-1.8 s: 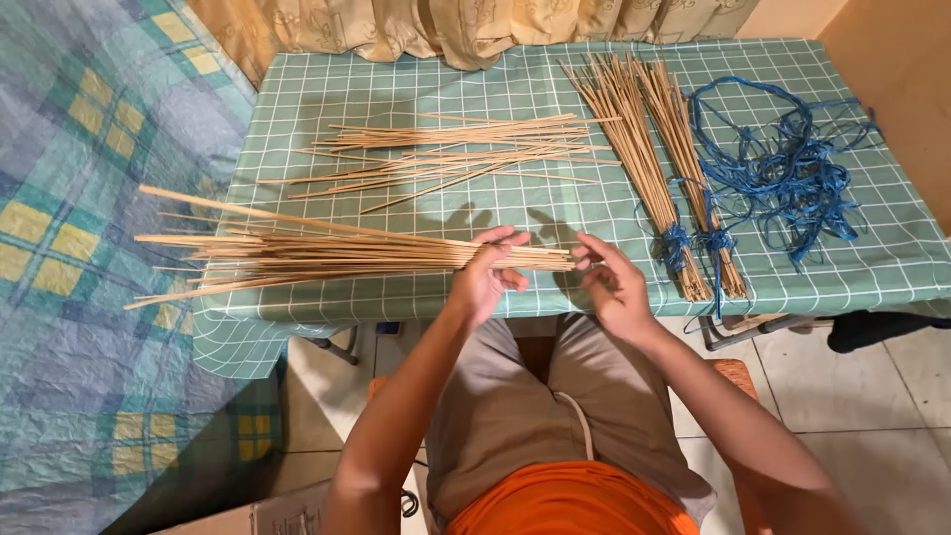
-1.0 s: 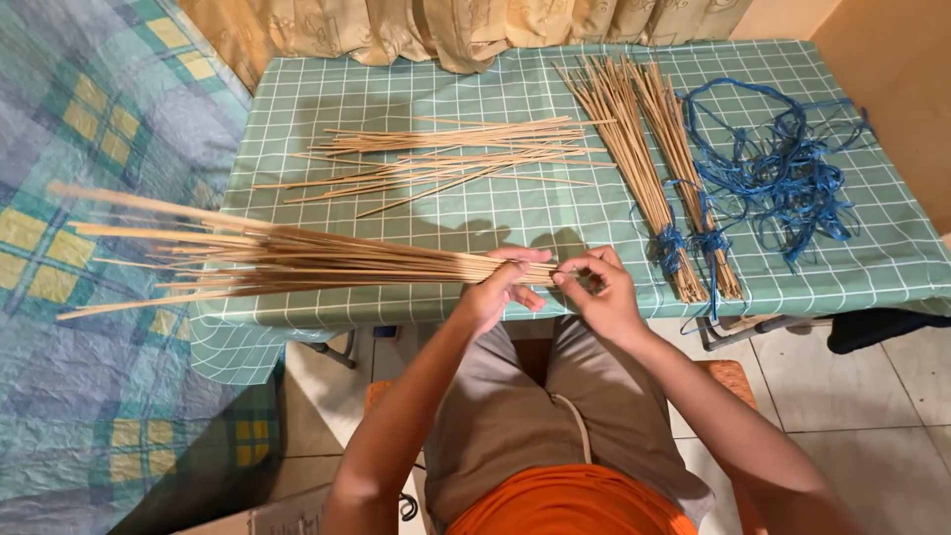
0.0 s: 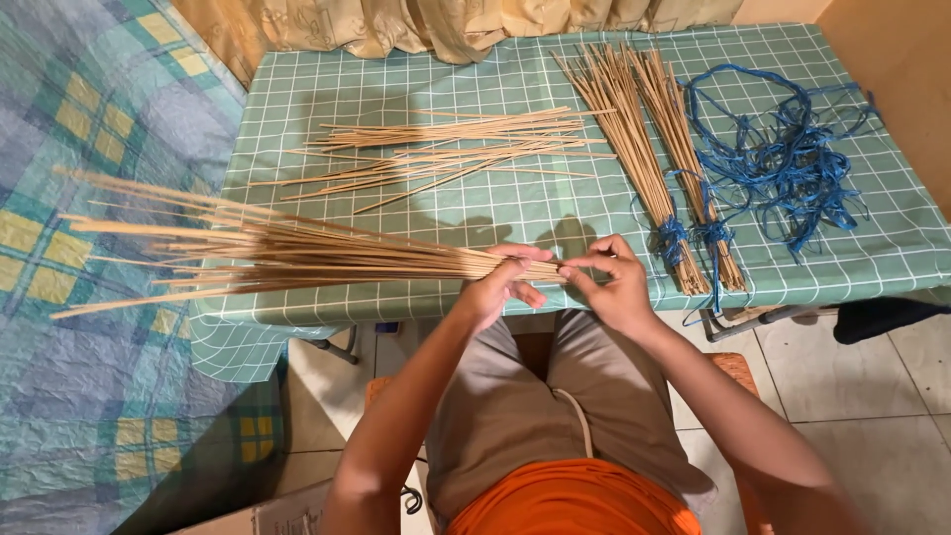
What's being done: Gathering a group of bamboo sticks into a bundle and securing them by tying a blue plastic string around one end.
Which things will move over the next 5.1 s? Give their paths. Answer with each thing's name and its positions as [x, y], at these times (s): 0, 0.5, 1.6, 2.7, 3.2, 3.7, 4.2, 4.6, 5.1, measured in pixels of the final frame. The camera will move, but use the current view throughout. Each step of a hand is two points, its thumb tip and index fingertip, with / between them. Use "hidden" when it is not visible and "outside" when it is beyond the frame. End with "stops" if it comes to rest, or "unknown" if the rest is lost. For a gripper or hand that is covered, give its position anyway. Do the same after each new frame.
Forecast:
single thin bamboo stick: [426, 162] [426, 162] [423, 163] [411, 232] [408, 233] [393, 234] [421, 223] [458, 212] [507, 198]
left hand: [527, 260]/[539, 250] [533, 264]/[547, 254] [487, 233]/[491, 217] [502, 236]/[489, 204] [475, 231]/[472, 221] [483, 230]/[478, 223] [484, 236]/[482, 223] stops
right hand: [565, 270]/[568, 262] [571, 269]/[569, 266] [560, 181]/[562, 169] [581, 239]/[574, 235] [579, 231]/[607, 199] [569, 251]/[561, 222] [583, 230]/[584, 231] [652, 196]/[651, 196] [709, 191]/[706, 191]

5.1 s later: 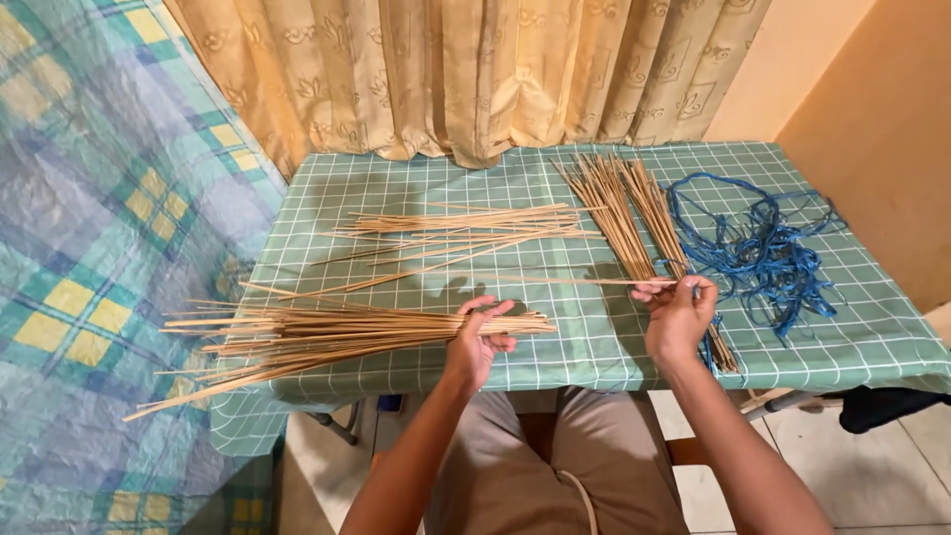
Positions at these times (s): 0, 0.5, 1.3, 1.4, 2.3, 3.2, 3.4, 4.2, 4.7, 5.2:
large bundle of bamboo sticks: [364, 328] [371, 323] [377, 324] [377, 326] [392, 327] [401, 334] [393, 331] [396, 324] stops
single thin bamboo stick: [513, 278] [475, 300] hidden hidden hidden hidden hidden hidden hidden hidden
single thin bamboo stick: hidden hidden hidden hidden hidden hidden hidden [492, 235] [496, 261] [507, 289]
left hand: [489, 313]/[491, 299] [489, 311]/[493, 297] [481, 312]/[476, 311] [481, 312]/[475, 311] [501, 318]/[498, 314] [509, 312]/[519, 309] [499, 307]/[509, 305] [488, 306]/[500, 301] [497, 311]/[507, 303] [513, 315]/[524, 305]
right hand: [694, 277]/[691, 277] [639, 287]/[640, 287] [566, 321]/[553, 317] [569, 314]/[551, 316] [574, 321]/[550, 308] [547, 326]/[547, 311] [554, 287]/[545, 289] [555, 249]/[552, 244] [574, 289]/[568, 265] [593, 328]/[569, 310]

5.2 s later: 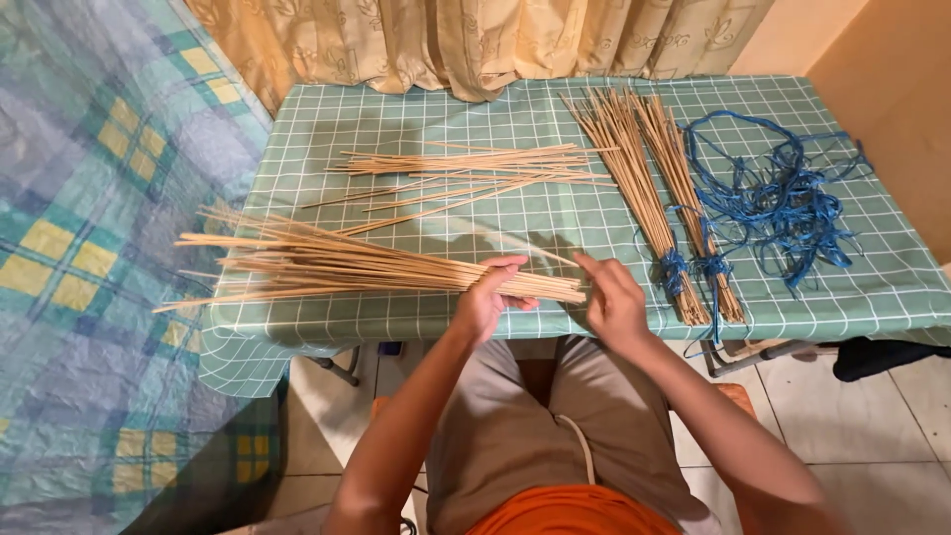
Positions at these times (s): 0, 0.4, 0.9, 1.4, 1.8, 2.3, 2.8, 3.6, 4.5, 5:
large bundle of bamboo sticks: [391, 269] [381, 266] [380, 270] [370, 282] [372, 279] [371, 280] [377, 281] [385, 271] [369, 270] [363, 253]
long blue plastic string: [706, 117] [706, 117] [706, 117] [706, 117] [706, 117] [706, 117] [706, 117] [706, 117] [659, 58] [559, 167]
single thin bamboo stick: [508, 239] [490, 269] hidden hidden hidden hidden hidden hidden hidden hidden
left hand: [514, 267]/[526, 256] [521, 275]/[532, 256] [520, 276]/[527, 275] [500, 261]/[511, 261] [501, 264]/[516, 265] [499, 263]/[512, 260] [508, 269]/[520, 269] [500, 279]/[509, 282] [488, 260]/[496, 259] [509, 277]/[518, 282]
right hand: [598, 280]/[574, 262] [592, 288]/[564, 281] [587, 285]/[561, 281] [602, 268]/[607, 252] [596, 277]/[608, 246] [591, 285]/[603, 247] [579, 293]/[598, 245] [716, 180]/[717, 159] [652, 78]/[658, 80] [537, 258]/[537, 259]

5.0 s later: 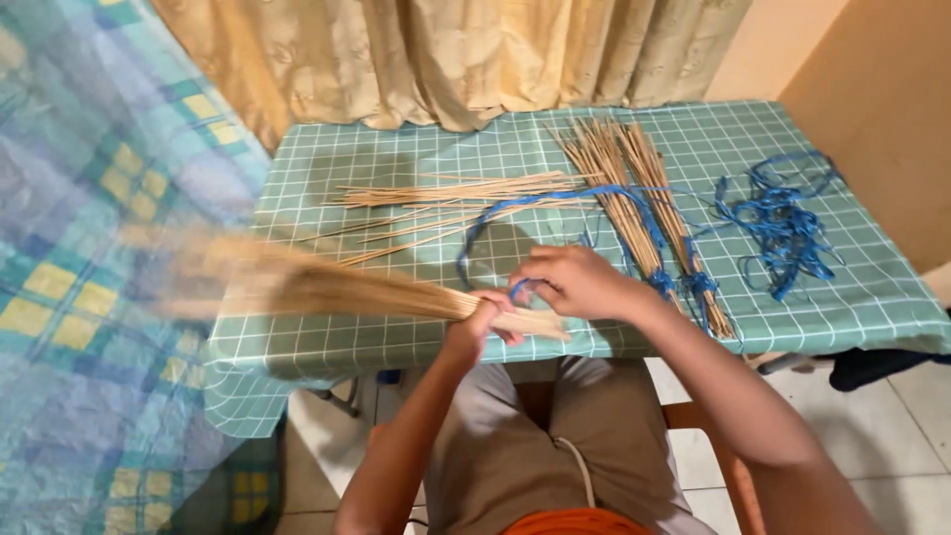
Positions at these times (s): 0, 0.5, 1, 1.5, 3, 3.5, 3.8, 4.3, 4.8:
large bundle of bamboo sticks: [357, 290] [318, 293] [316, 292] [337, 320] [345, 313] [367, 320] [359, 323] [332, 303] [336, 342]
long blue plastic string: [542, 198] [530, 212] [527, 209] [509, 215] [495, 220] [482, 224] [475, 253] [518, 294] [496, 303]
left hand: [502, 304]/[511, 309] [461, 304]/[469, 309] [440, 298]/[459, 301] [496, 311]/[512, 316] [494, 308]/[509, 313] [476, 302]/[493, 306] [454, 298]/[472, 299] [472, 308]/[482, 310] [461, 290]/[474, 290]
right hand: [527, 285]/[528, 287] [617, 239]/[602, 232] [623, 221]/[609, 216] [553, 284]/[543, 287] [507, 292]/[508, 296] [524, 323]/[515, 270] [481, 331]/[477, 343] [526, 319]/[524, 317] [502, 337]/[502, 355]

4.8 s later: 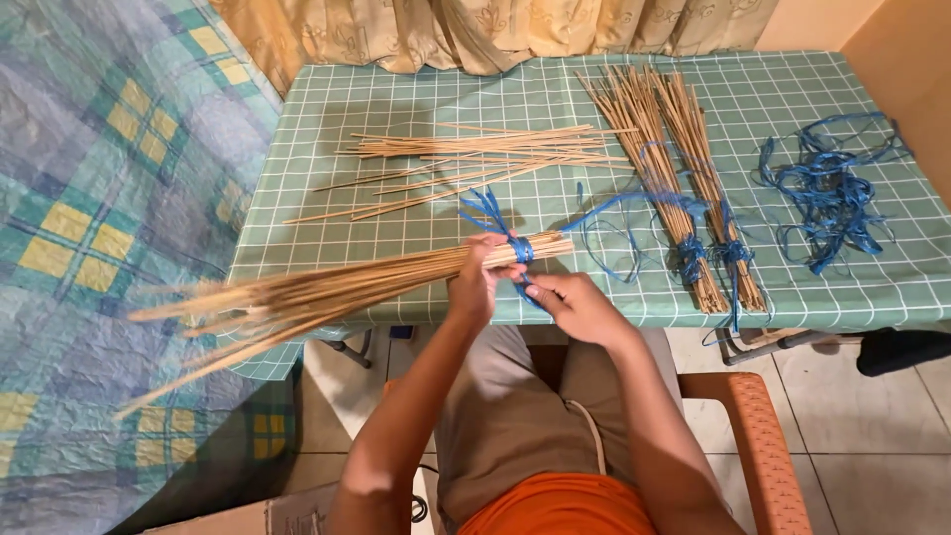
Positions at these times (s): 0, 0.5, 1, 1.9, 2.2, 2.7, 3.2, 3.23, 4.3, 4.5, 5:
large bundle of bamboo sticks: [364, 282] [402, 235] [333, 299] [343, 265] [382, 215] [346, 276] [384, 236] [376, 234] [343, 224] [366, 220] [319, 245]
long blue plastic string: [528, 256] [544, 300] [524, 251] [510, 250] [530, 298] [508, 243] [533, 298] [536, 294] [526, 278] [528, 289] [509, 256]
left hand: [493, 239]/[505, 240] [516, 275]/[534, 285] [494, 243]/[506, 243] [476, 239]/[489, 241] [503, 266]/[518, 279] [469, 234]/[483, 235] [494, 265]/[516, 277] [492, 261]/[516, 271] [500, 252]/[512, 256] [507, 257]/[518, 262] [482, 236]/[492, 239]
right hand: [533, 290]/[532, 307] [567, 301]/[564, 295] [538, 289]/[527, 289] [542, 284]/[529, 279] [552, 289]/[559, 283] [522, 288]/[512, 281] [542, 258]/[531, 254] [540, 264]/[531, 260] [544, 225]/[536, 229] [547, 222]/[537, 227] [521, 300]/[517, 303]

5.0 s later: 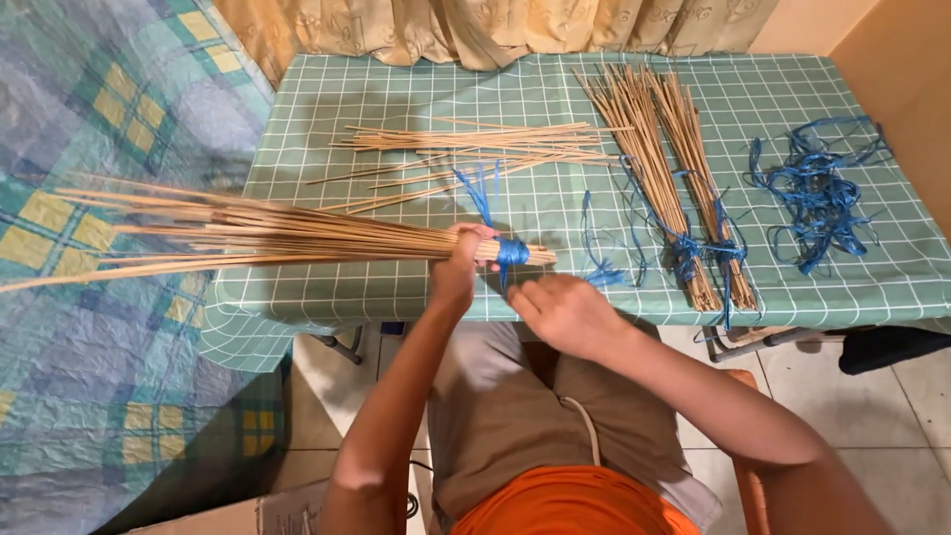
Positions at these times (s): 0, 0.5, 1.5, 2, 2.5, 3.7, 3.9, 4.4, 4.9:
large bundle of bamboo sticks: [319, 238] [370, 225] [320, 257] [330, 241] [338, 243] [342, 235] [351, 228] [358, 230] [343, 251]
long blue plastic string: [511, 253] [532, 280] [522, 256] [520, 266] [532, 259] [540, 264] [533, 257] [512, 261] [531, 266]
left hand: [484, 232]/[493, 236] [507, 250]/[520, 255] [502, 236]/[510, 238] [514, 247]/[517, 247] [523, 253]/[523, 251] [525, 259]/[522, 250] [524, 258]/[517, 246] [520, 242]/[513, 233] [533, 266]/[534, 248]
right hand: [524, 297]/[519, 300] [536, 261]/[522, 257] [534, 267]/[530, 263] [530, 269]/[532, 263] [531, 268]/[549, 261] [532, 269]/[554, 263] [527, 274]/[546, 266] [528, 277]/[529, 271] [541, 270]/[537, 264]

